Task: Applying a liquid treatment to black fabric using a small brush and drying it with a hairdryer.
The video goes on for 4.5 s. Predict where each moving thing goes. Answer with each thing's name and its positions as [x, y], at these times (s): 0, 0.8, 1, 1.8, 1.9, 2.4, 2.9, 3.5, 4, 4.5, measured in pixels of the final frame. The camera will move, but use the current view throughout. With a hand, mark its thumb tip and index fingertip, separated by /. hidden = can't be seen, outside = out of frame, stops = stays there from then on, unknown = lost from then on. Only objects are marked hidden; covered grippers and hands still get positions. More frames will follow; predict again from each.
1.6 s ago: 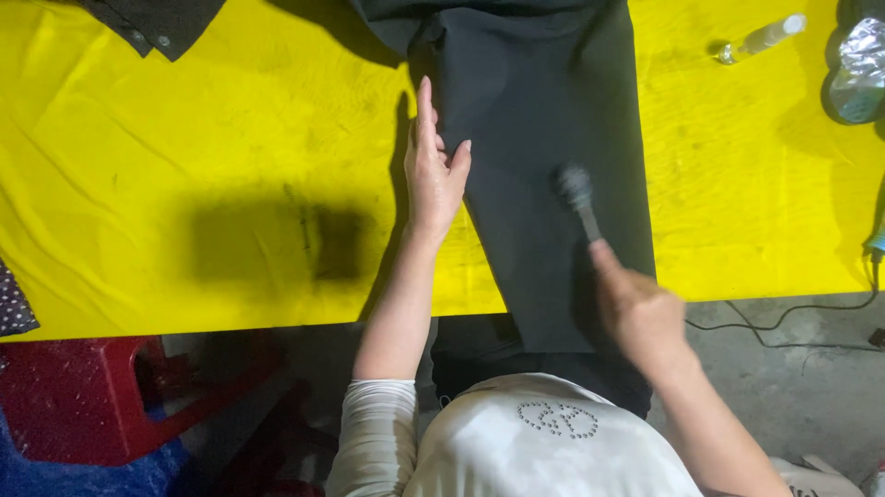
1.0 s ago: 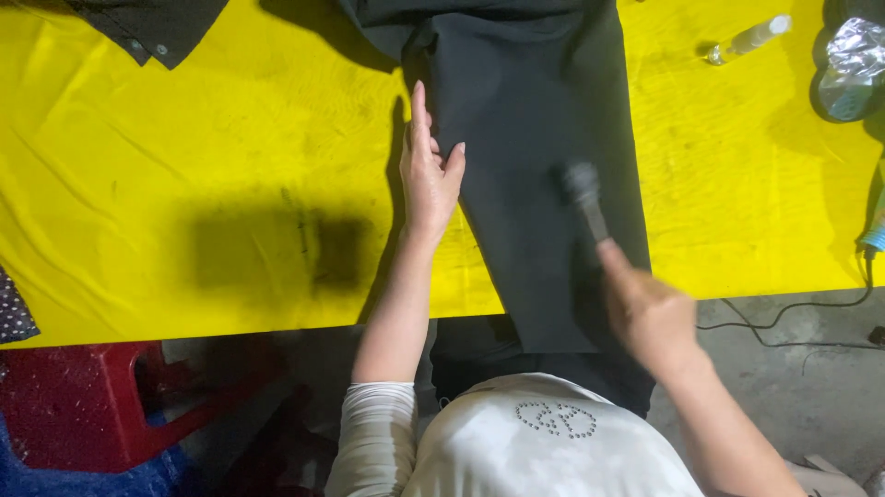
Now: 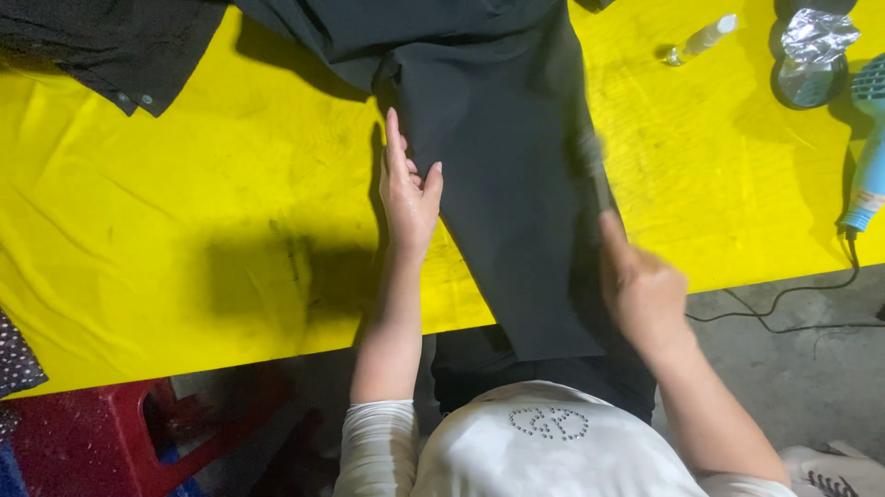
cloth-tipped applicator stick: [604, 202] [720, 189] [837, 111] [754, 98] stops
small clear spray bottle: [707, 37] [707, 37] [707, 37] [707, 37] [707, 37] [608, 105] [594, 152] [572, 228] [664, 107] [744, 3]
right hand: [610, 254]/[596, 223] [712, 233]/[718, 211] [808, 170]/[827, 127] [742, 110]/[770, 85] [724, 91]/[768, 54] [608, 128]/[614, 58] [527, 198]/[504, 183] [568, 244]/[550, 204] [573, 167]/[554, 144] [726, 10]/outside

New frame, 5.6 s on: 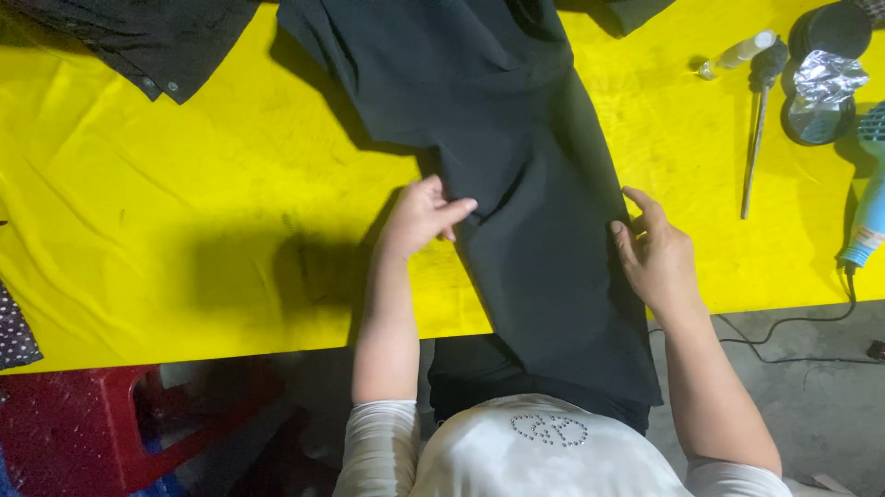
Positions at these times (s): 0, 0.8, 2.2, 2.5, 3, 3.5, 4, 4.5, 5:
cloth-tipped applicator stick: [758, 130] [761, 132] [789, 116] [522, 221] [542, 221] [550, 233] [531, 222] [611, 194] [554, 186]
left hand: [471, 210]/[464, 200] [441, 165]/[426, 154] [431, 159]/[422, 154] [424, 163]/[418, 152] [422, 166]/[418, 154] [421, 166]/[415, 152] [420, 163]/[416, 151] [424, 160]/[417, 152] [418, 161]/[427, 164]
right hand: [616, 228]/[624, 190] [755, 156]/[773, 148] [770, 181]/[760, 171] [561, 254]/[533, 234] [578, 263]/[551, 234] [583, 277]/[559, 245] [563, 270]/[537, 230] [618, 238]/[611, 195] [571, 231]/[557, 193]

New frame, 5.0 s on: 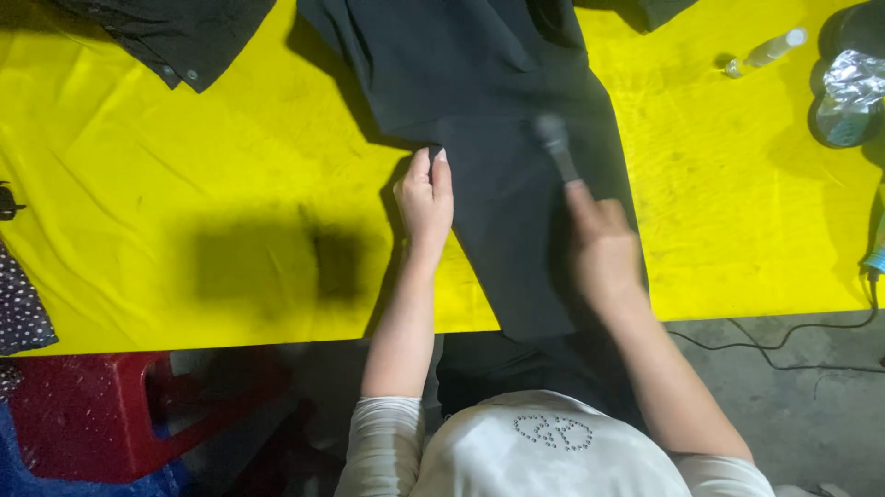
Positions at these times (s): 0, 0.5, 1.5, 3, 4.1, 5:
cloth-tipped applicator stick: [573, 182] [628, 197] hidden [769, 146] stops
small clear spray bottle: [774, 48] [774, 48] [774, 48] [575, 168] [701, 108] [684, 94]
right hand: [588, 229]/[575, 190] [646, 246]/[638, 199] [758, 71]/[842, 35] [550, 199]/[548, 145] [679, 102]/[709, 90] [668, 93]/[735, 50]

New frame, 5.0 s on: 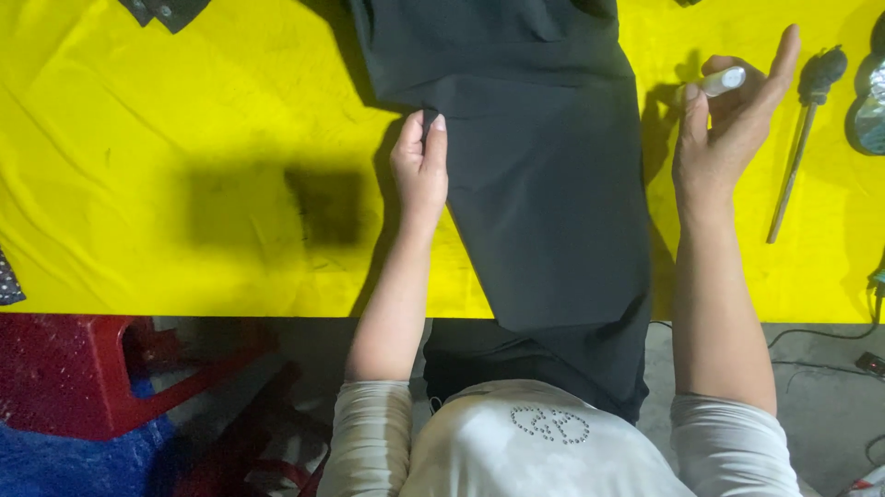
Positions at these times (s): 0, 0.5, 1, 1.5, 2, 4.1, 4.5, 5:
cloth-tipped applicator stick: [798, 144] [798, 144] [798, 144] [798, 144] [798, 144] hidden [612, 231] [557, 242]
left hand: [438, 122]/[444, 117] [450, 123]/[448, 115] [433, 71]/[429, 66] [469, 24]/[453, 11] [461, 120]/[415, 88] [444, 142]/[400, 102] [439, 143]/[410, 103] [447, 146]/[449, 111]
right hand: [701, 82]/[788, 38] [697, 136]/[804, 97] [625, 254]/[642, 217] [623, 292]/[633, 254] [780, 178]/[821, 163] unknown

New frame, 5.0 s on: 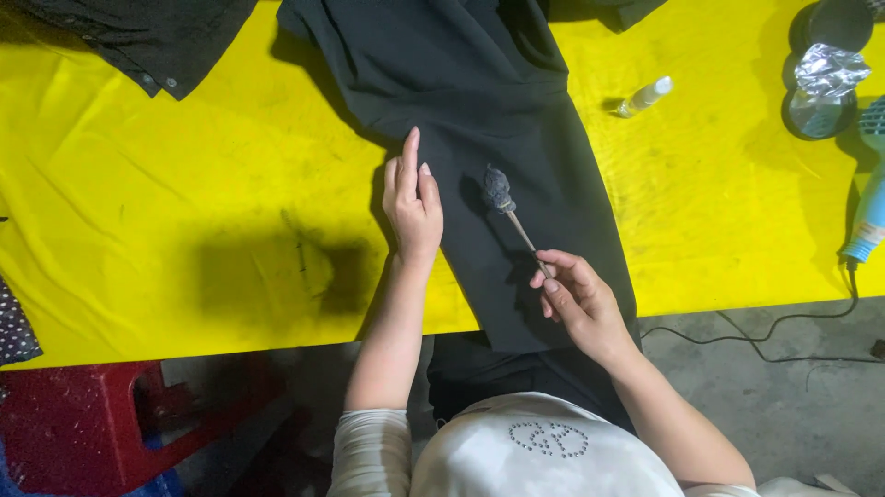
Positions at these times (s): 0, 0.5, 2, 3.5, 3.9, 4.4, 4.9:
cloth-tipped applicator stick: [528, 243] [556, 226] [555, 216] [578, 224] [632, 196] [570, 200] [521, 210]
left hand: [419, 167]/[416, 135] [419, 166]/[411, 142] [415, 167]/[418, 138] [422, 170]/[432, 144] [421, 171]/[430, 143] [418, 170]/[428, 143] [414, 167]/[424, 138]
right hand: [549, 283]/[539, 252] [574, 269]/[565, 235] [579, 266]/[560, 230] [599, 275]/[579, 234] [640, 247]/[626, 210] [592, 250]/[570, 215] [554, 264]/[530, 223]

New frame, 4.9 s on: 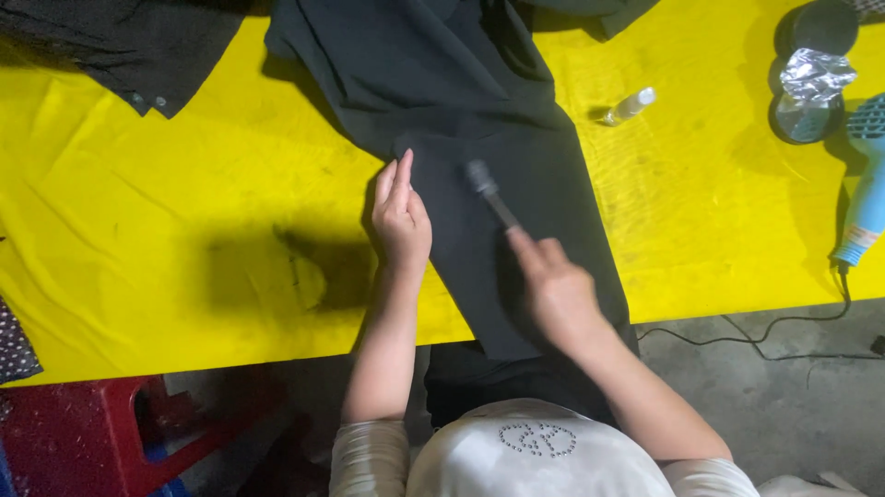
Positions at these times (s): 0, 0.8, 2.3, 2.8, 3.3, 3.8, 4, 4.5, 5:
cloth-tipped applicator stick: [507, 221] [818, 168] [519, 242] [600, 199] [593, 197] [522, 203] [566, 204] [528, 264] [517, 214]
right hand: [543, 273]/[518, 232] [820, 216]/[825, 178] [564, 273]/[539, 251] [620, 245]/[604, 215] [611, 246]/[595, 209] [555, 253]/[528, 214] [587, 262]/[567, 220] [574, 305]/[550, 272] [554, 270]/[528, 231]

